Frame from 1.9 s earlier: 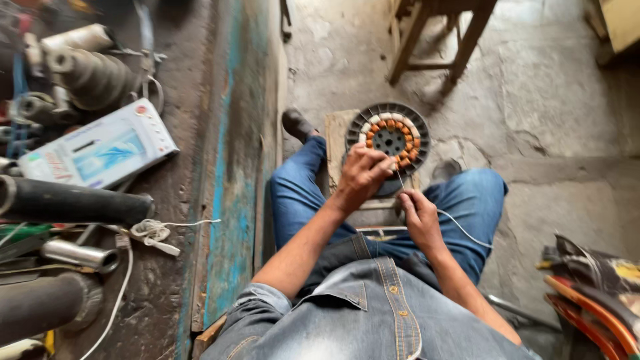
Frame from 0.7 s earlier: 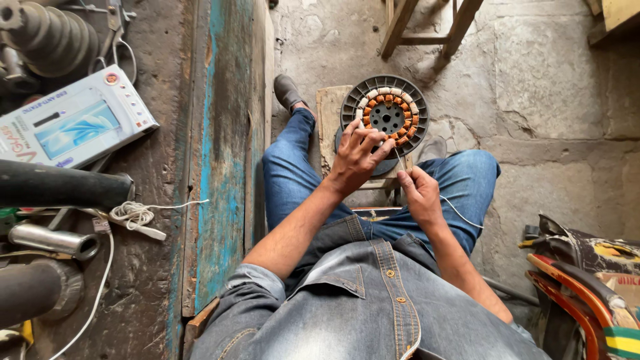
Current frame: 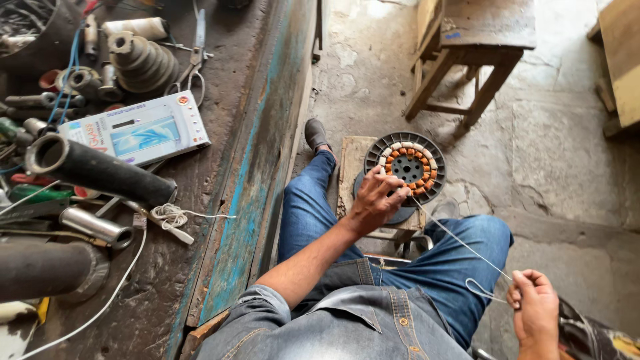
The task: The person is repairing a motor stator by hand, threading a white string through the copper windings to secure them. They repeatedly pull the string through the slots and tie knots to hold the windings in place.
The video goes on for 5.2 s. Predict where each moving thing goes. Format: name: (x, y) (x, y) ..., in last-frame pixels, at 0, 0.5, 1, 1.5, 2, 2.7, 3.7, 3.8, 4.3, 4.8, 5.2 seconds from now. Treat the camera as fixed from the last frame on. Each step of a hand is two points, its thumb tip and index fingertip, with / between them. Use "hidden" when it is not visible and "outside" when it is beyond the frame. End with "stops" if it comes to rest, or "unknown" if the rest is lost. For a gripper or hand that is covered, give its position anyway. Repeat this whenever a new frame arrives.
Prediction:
white lacing string: (466, 247) (430, 255) (426, 240) (419, 245) (421, 247) (407, 232) (420, 258) (423, 258) (413, 253) (427, 238) (426, 233)
left hand: (404, 198)/(408, 189) (419, 248)/(403, 257) (402, 203)/(417, 203) (403, 231)/(393, 236) (393, 227)/(392, 194) (397, 236)/(393, 239) (403, 240)/(409, 240) (404, 241)/(410, 241) (397, 223)/(397, 225) (399, 216)/(399, 216) (383, 229)/(379, 223)
right hand: (508, 268)/(510, 267) (451, 264)/(454, 250) (440, 260)/(437, 252) (441, 269)/(434, 263) (436, 264)/(428, 263) (425, 236)/(423, 225) (405, 240)/(401, 229) (405, 241)/(400, 229) (415, 231)/(416, 222) (435, 202)/(436, 195) (438, 196)/(436, 190)

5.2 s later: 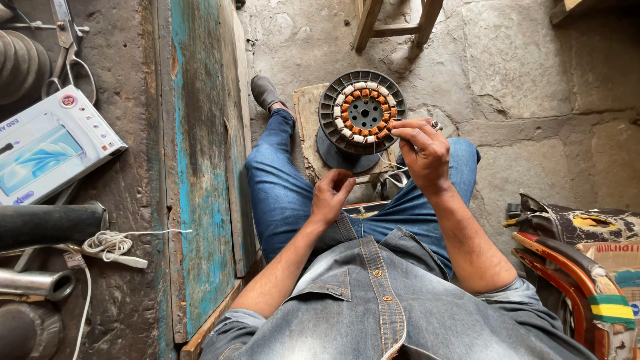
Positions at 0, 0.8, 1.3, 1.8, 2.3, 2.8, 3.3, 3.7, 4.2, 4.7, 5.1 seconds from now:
white lacing string: (396, 174) (383, 157) (386, 187) (410, 161) (392, 169) (387, 188) (427, 185) (401, 201) (405, 171) stops
left hand: (355, 180)/(350, 174) (345, 167)/(344, 165) (356, 176)/(362, 190) (348, 178)/(341, 170) (370, 185)/(376, 192) (364, 183)/(371, 191) (357, 176)/(356, 176) (368, 168)/(371, 169) (353, 190)/(350, 191) stops
right hand: (401, 135)/(396, 131) (377, 161)/(385, 141) (402, 180)/(403, 176) (450, 171)/(441, 176) (393, 174)/(390, 167) (403, 184)/(399, 179) (390, 154)/(387, 147) (381, 159)/(383, 153) (382, 130)/(380, 125) stops

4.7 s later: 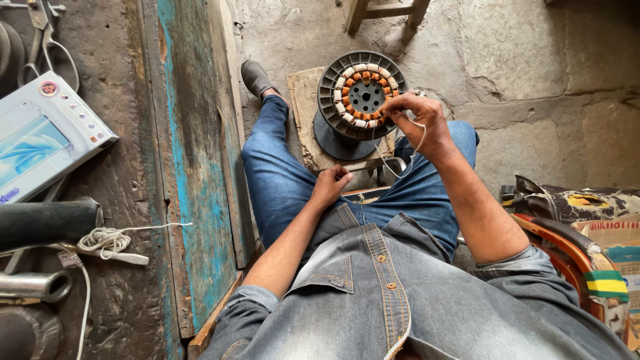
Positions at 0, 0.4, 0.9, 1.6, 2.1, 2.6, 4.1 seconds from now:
white lacing string: (410, 157) (411, 158) (410, 158) (405, 150) (400, 147) (396, 119) (368, 133)
left hand: (356, 171)/(350, 172) (355, 172)/(350, 172) (355, 172)/(350, 172) (353, 171)/(348, 172) (354, 170)/(349, 170) (353, 172)/(348, 172) (359, 142)/(369, 154)

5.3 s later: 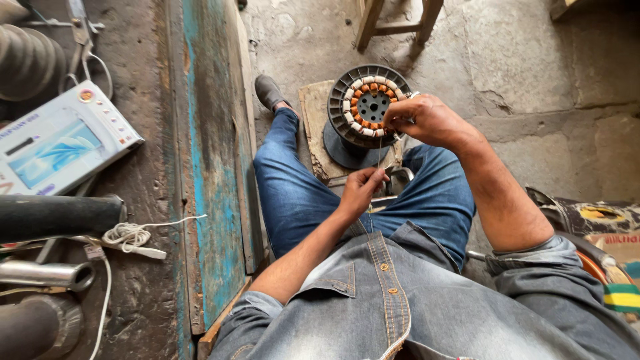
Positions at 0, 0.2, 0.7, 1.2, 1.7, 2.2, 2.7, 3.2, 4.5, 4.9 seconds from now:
white lacing string: (381, 150) (379, 146) (397, 120) (401, 114) (396, 120) (396, 123) (393, 135) (412, 122) (398, 148) (398, 148)
left hand: (382, 171)/(387, 183) (378, 175)/(383, 184) (362, 150)/(344, 136) (388, 124)/(381, 112) (384, 117)/(379, 117) (386, 125)/(380, 124) (387, 128)/(380, 129) (385, 120)/(379, 118) (380, 124)/(375, 123) (380, 123)/(376, 121)
right hand: (391, 127)/(386, 122) (387, 125)/(380, 118) (382, 125)/(380, 119) (394, 122)/(384, 112) (421, 131)/(446, 89) (404, 137)/(400, 132) (381, 142)/(385, 144) (387, 139)/(389, 139) unknown

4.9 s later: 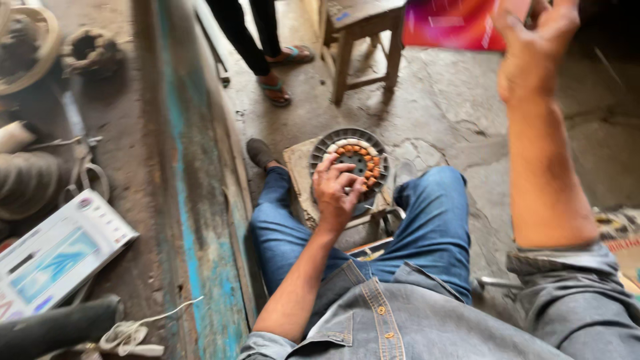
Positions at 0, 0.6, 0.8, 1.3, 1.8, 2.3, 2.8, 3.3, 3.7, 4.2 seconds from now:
smartphone: hidden (479, 307) (476, 299) (541, 237) (556, 227) (559, 222) (563, 219) (624, 207) outside outside

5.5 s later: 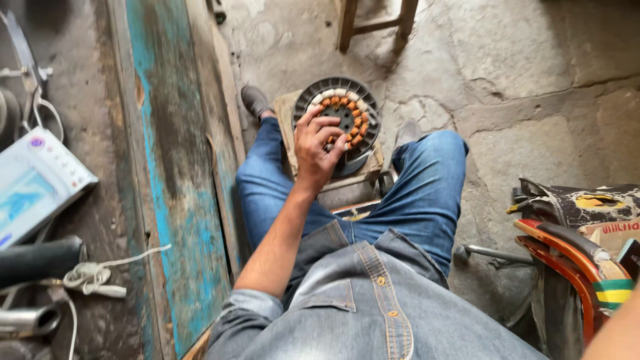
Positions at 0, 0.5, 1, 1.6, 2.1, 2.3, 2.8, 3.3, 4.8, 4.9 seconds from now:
white lacing string: (364, 155) (364, 155) (382, 134) (366, 132) (346, 149) (365, 147) (363, 144) (356, 166) (357, 131) (355, 134)

